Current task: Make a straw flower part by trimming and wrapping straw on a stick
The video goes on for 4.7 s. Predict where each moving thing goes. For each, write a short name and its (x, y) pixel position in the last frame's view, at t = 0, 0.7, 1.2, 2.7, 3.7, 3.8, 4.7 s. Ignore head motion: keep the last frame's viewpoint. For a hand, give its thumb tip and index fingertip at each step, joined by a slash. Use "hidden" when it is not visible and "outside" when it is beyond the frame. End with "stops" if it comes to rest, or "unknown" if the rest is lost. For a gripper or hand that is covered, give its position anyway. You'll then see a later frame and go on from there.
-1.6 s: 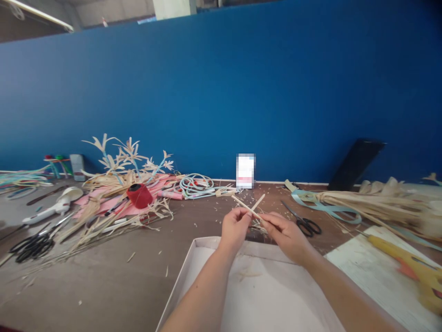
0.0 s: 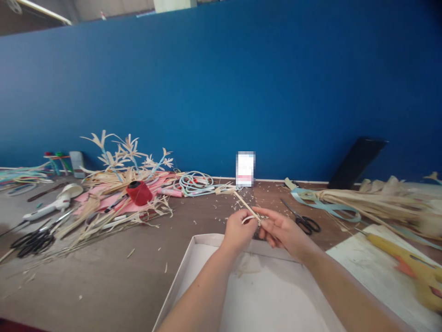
thin wooden stick: (251, 211) (253, 210) (252, 209) (252, 210) (266, 205) (267, 204) (251, 212)
short pale straw strip: (253, 218) (258, 220) (259, 214) (262, 221) (261, 215) (261, 215) (263, 218)
right hand: (260, 221)/(252, 209) (262, 219)/(254, 210) (262, 217)/(254, 214) (261, 220)/(254, 213) (275, 214)/(268, 203) (275, 213)/(270, 202) (261, 219)/(254, 209)

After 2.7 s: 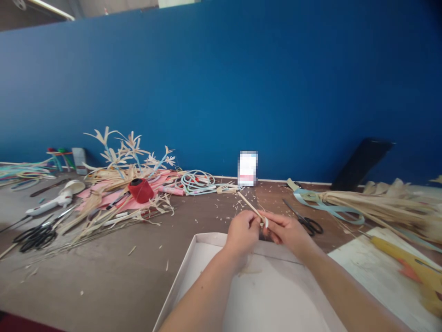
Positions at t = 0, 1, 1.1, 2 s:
thin wooden stick: (255, 210) (269, 205) (270, 205) (254, 212)
right hand: (264, 220)/(256, 213) (278, 215)/(271, 203) (278, 213)/(273, 202) (264, 219)/(256, 209)

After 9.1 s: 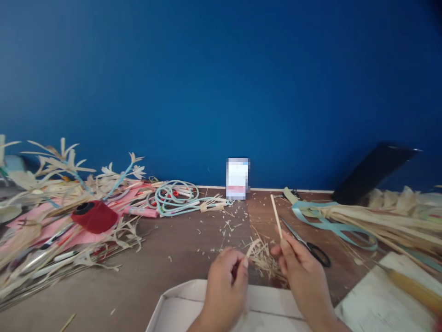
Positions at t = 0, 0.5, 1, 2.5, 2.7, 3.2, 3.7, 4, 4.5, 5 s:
thin wooden stick: (279, 227) (241, 256) (243, 254) (271, 240) (271, 240) (271, 241) (269, 239) (262, 248) (246, 264) (244, 259)
short pale straw strip: (253, 249) (253, 251) (247, 262) outside stops
short pale straw strip: hidden hidden hidden (240, 329) (240, 329) (249, 286) (246, 262) (249, 260) (255, 276) (251, 262)
left hand: (246, 260)/(247, 272) (246, 262)/(254, 262) (249, 268)/(253, 273) outside (224, 326)/outside (245, 301)/(243, 298) (245, 275)/(241, 265) (246, 273)/(242, 266) (245, 281)/(247, 265) (246, 279)/(246, 268)
right hand: (280, 244)/(276, 232) (260, 273)/(252, 240) (265, 278)/(251, 254) (279, 255)/(269, 234) (278, 255)/(269, 236) (278, 255)/(270, 237) (277, 255)/(269, 237) (274, 271)/(265, 248) (263, 292)/(248, 256) (260, 285)/(247, 263)

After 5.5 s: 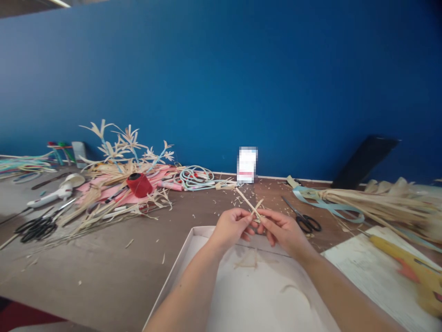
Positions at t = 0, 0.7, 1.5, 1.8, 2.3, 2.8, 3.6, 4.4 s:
thin wooden stick: (251, 207) (244, 211) (246, 211) (247, 209) (265, 198) (246, 210) (265, 204) (263, 203)
short pale straw strip: (257, 207) (253, 221) (256, 217) (255, 220) (250, 210) (253, 221) (274, 274) (274, 274)
left hand: (256, 216)/(255, 219) (249, 220)/(251, 225) (253, 220)/(255, 222) (251, 222)/(253, 226) (248, 219)/(251, 221) (249, 220)/(251, 224) (263, 254)/(262, 259) (253, 253)/(257, 258)
right hand: (262, 218)/(254, 212) (264, 225)/(251, 212) (258, 222)/(251, 209) (260, 221)/(252, 210) (271, 211)/(267, 198) (257, 222)/(249, 212) (271, 212)/(266, 200) (270, 212)/(264, 203)

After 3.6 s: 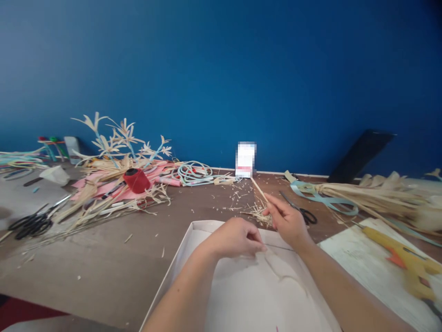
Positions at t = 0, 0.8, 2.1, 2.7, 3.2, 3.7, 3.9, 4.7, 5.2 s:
thin wooden stick: (264, 197) (261, 197) (253, 199) (244, 204) (271, 186) (245, 204) (244, 205) (245, 205) (248, 201)
short pale straw strip: hidden (255, 254) (257, 202) (254, 216) (253, 203) (253, 212) (252, 216) (253, 217) (257, 215)
left hand: (261, 246)/(261, 250) (251, 245)/(255, 250) (252, 211)/(254, 213) (250, 214)/(251, 217) (247, 213)/(249, 215) (249, 212)/(252, 216) (247, 215)/(248, 219) (250, 215)/(252, 219) (255, 213)/(257, 214)
right hand: (270, 205)/(265, 194) (269, 205)/(263, 197) (261, 210)/(256, 205) (257, 216)/(248, 206) (275, 201)/(271, 188) (256, 216)/(247, 206) (258, 214)/(249, 205) (257, 215)/(249, 207) (258, 213)/(251, 204)

